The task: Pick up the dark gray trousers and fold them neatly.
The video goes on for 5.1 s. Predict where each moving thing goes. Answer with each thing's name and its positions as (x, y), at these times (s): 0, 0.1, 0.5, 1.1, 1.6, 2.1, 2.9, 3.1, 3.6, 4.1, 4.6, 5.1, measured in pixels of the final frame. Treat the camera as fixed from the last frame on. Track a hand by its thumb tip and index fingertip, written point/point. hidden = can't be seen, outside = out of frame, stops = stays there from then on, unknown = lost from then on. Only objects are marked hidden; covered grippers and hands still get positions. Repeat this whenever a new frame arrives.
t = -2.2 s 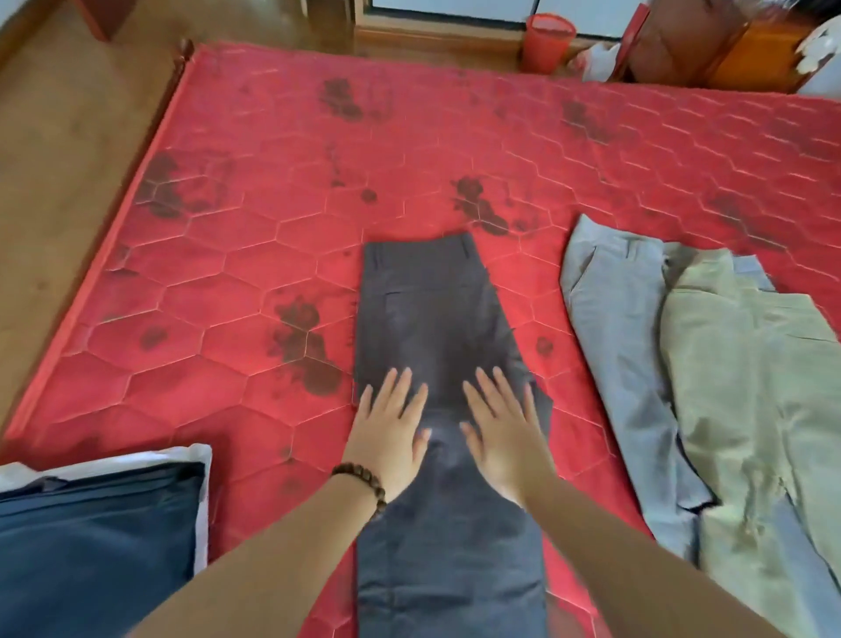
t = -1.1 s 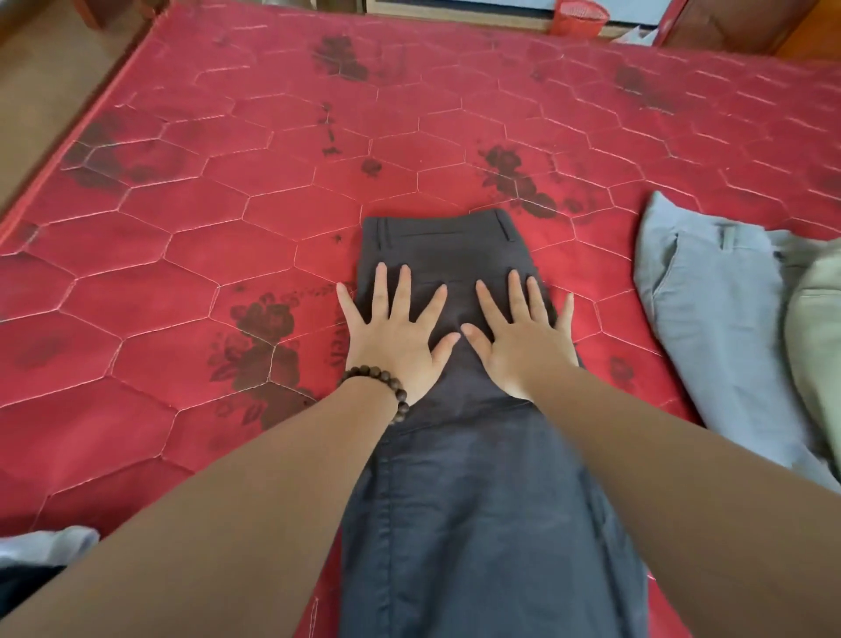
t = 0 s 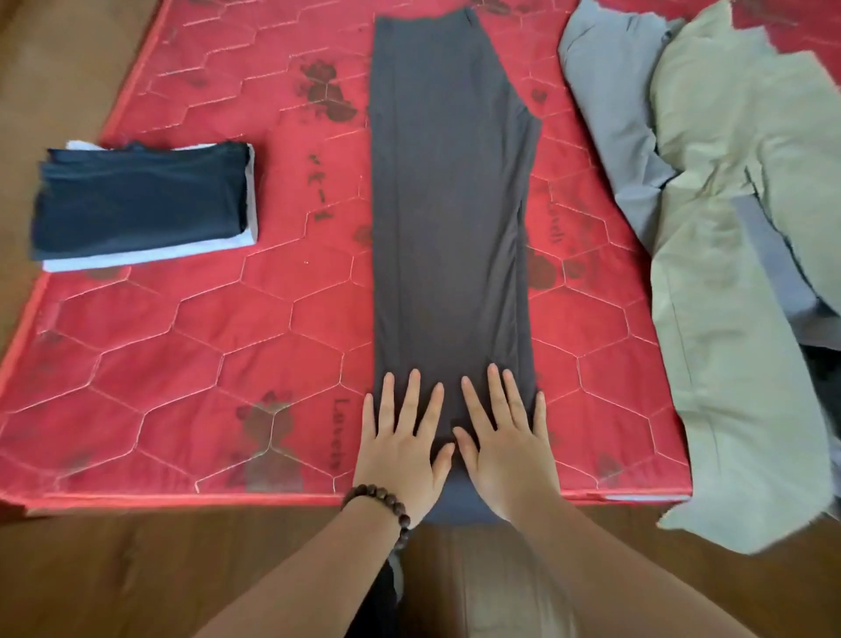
dark gray trousers: (449, 230) (449, 230) (449, 230) (448, 245) (450, 243) (450, 241) (448, 253) (448, 251) (455, 230) (464, 168) (447, 247) (454, 257)
left hand: (450, 439)/(437, 382) (440, 460)/(434, 406) (405, 444)/(426, 444) (395, 467)/(402, 463) (420, 471)/(425, 494) (404, 475)/(406, 491) (402, 591)/(383, 528) (360, 591)/(412, 562) (386, 211)/(418, 177) outside (384, 124)/(391, 117) (408, 106)/(406, 112)
right hand: (460, 426)/(468, 379) (464, 450)/(468, 398) (504, 446)/(529, 435) (522, 475)/(532, 466) (514, 487)/(522, 467) (527, 487)/(528, 512) (519, 616)/(530, 558) (554, 620)/(536, 601) (617, 216)/(575, 174) outside (487, 124)/(502, 130) (485, 91)/(489, 100)

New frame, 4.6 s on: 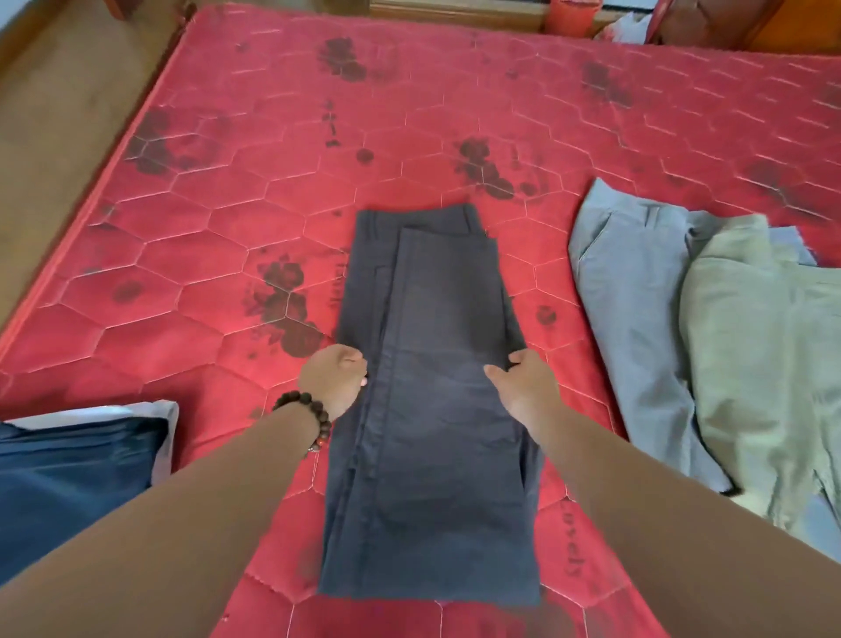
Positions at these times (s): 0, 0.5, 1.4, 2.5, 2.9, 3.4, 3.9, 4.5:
dark gray trousers: (434, 401) (436, 398) (427, 379) (431, 388) (423, 456) outside (422, 494) (418, 481)
left hand: (353, 366)/(362, 372) (386, 333)/(384, 334) (358, 445)/(356, 456) (346, 550)/(375, 489) outside/(360, 596) outside (354, 414)/(341, 432) (376, 433)/(384, 401)
right hand: (485, 366)/(502, 365) (483, 317)/(487, 321) (473, 455)/(473, 455) (505, 571)/(500, 517) outside/(505, 634) outside (490, 432)/(502, 456) (459, 423)/(464, 391)

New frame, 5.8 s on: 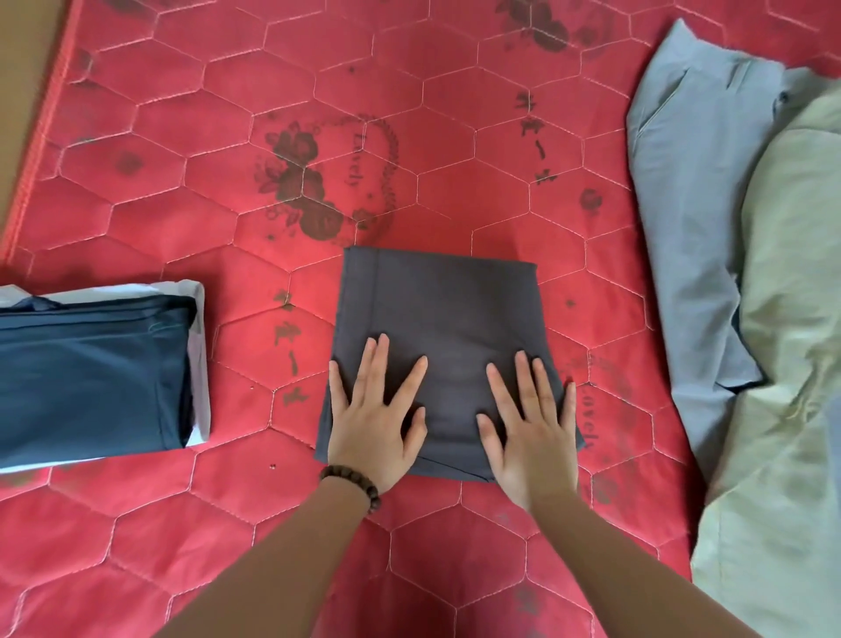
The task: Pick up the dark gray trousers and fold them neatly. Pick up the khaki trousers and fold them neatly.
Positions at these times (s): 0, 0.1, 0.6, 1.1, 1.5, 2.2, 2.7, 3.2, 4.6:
dark gray trousers: (447, 362) (447, 362) (419, 362) (338, 364) (329, 362) stops
khaki trousers: (795, 375) (795, 375) (795, 375) (795, 375) (795, 375) (795, 375) (795, 375) (795, 375) (828, 497)
left hand: (418, 407)/(420, 359) (390, 386)/(385, 344) (361, 368)/(349, 328) (302, 402)/(282, 355) (311, 403)/(283, 352) outside/(663, 535) outside outside outside
right hand: (486, 413)/(494, 367) (488, 403)/(500, 361) (461, 366)/(484, 324) (364, 411)/(371, 356) (378, 430)/(404, 375) outside outside outside outside

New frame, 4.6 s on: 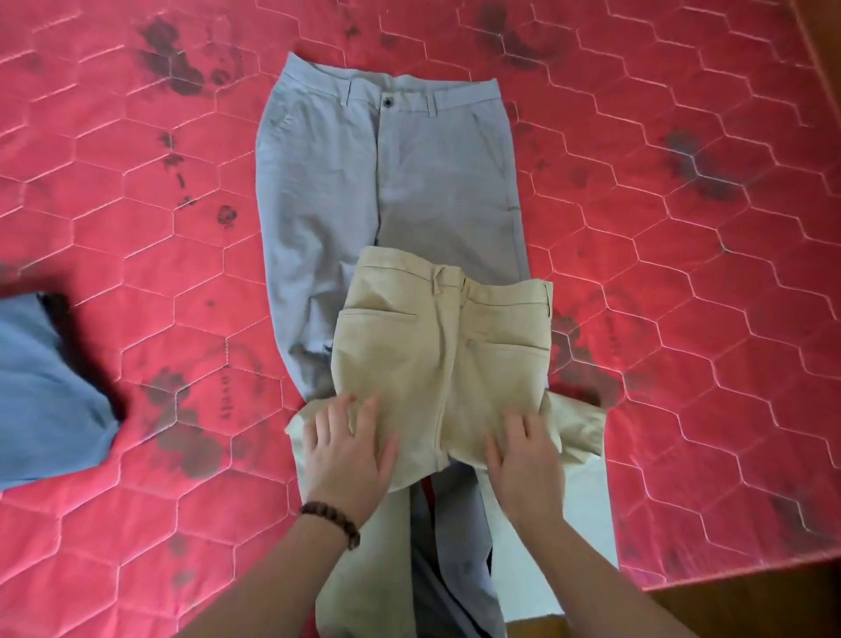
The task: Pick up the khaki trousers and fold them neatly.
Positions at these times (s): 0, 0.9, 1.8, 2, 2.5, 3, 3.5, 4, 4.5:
khaki trousers: (444, 414) (461, 436) hidden hidden hidden hidden hidden hidden hidden
left hand: (390, 433)/(371, 407) (410, 316)/(387, 312) unknown
right hand: (490, 436)/(504, 437) (531, 335)/(548, 335) unknown

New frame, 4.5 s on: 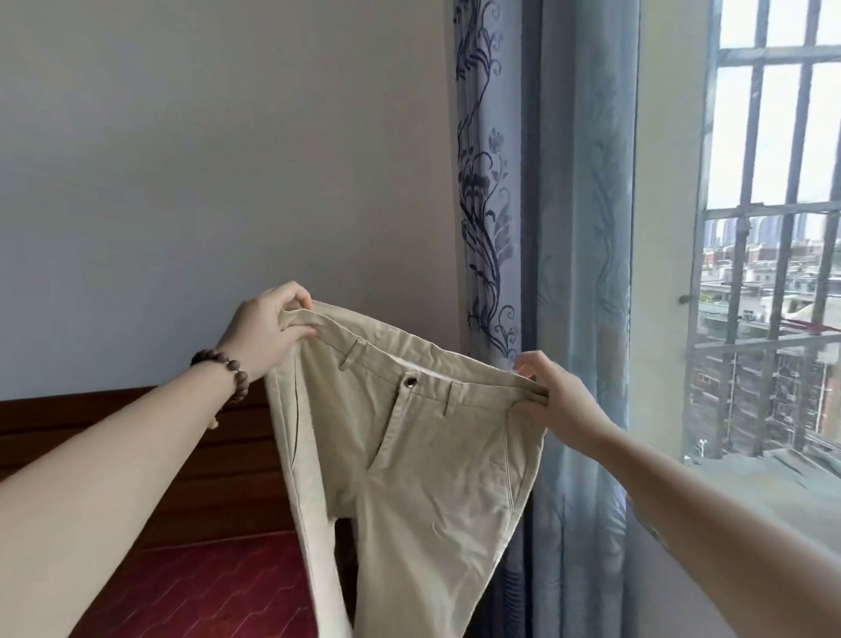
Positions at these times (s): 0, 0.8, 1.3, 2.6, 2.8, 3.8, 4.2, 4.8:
khaki trousers: (407, 487) (400, 504) (431, 531) (420, 553) (416, 543) (432, 578) (404, 608) (438, 583)
left hand: (316, 331)/(307, 313) (271, 372)/(241, 383) (302, 412)/(289, 427) (397, 431)/(398, 419) (389, 441)/(398, 410) (398, 451)/(381, 455) (373, 483)/(348, 478) (358, 449)/(347, 439)
right hand: (520, 407)/(514, 374) (524, 339)/(529, 352) (517, 372)/(523, 380) (495, 452)/(486, 462) (487, 429)/(481, 445) (481, 458)/(477, 457) (465, 496)/(463, 478) (458, 415)/(455, 420)

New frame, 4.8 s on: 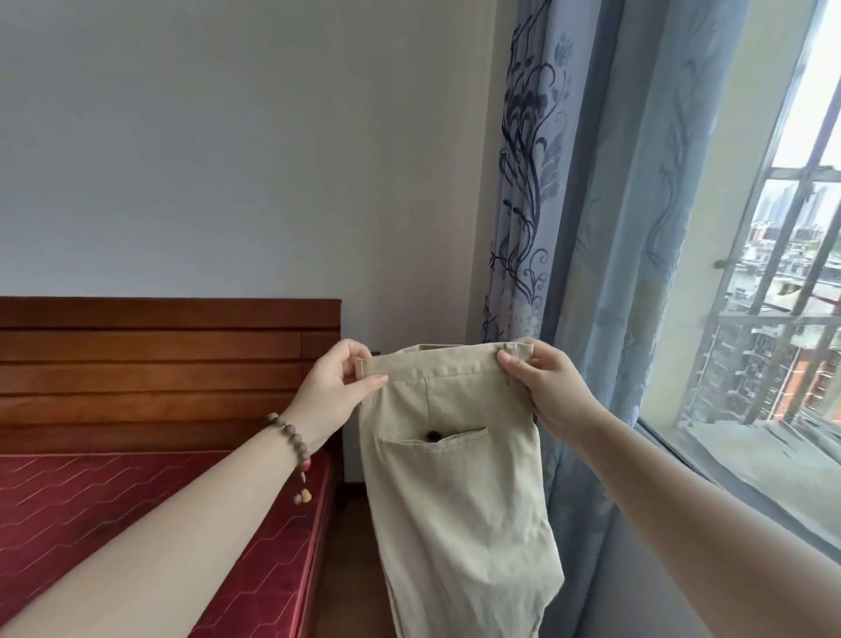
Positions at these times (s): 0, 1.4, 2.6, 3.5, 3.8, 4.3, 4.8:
khaki trousers: (460, 513) (419, 467) outside outside outside stops
left hand: (385, 379)/(376, 368) (344, 360)/(360, 357) unknown
right hand: (496, 355)/(492, 360) (465, 319)/(453, 314) outside/(8, 630) outside outside outside outside

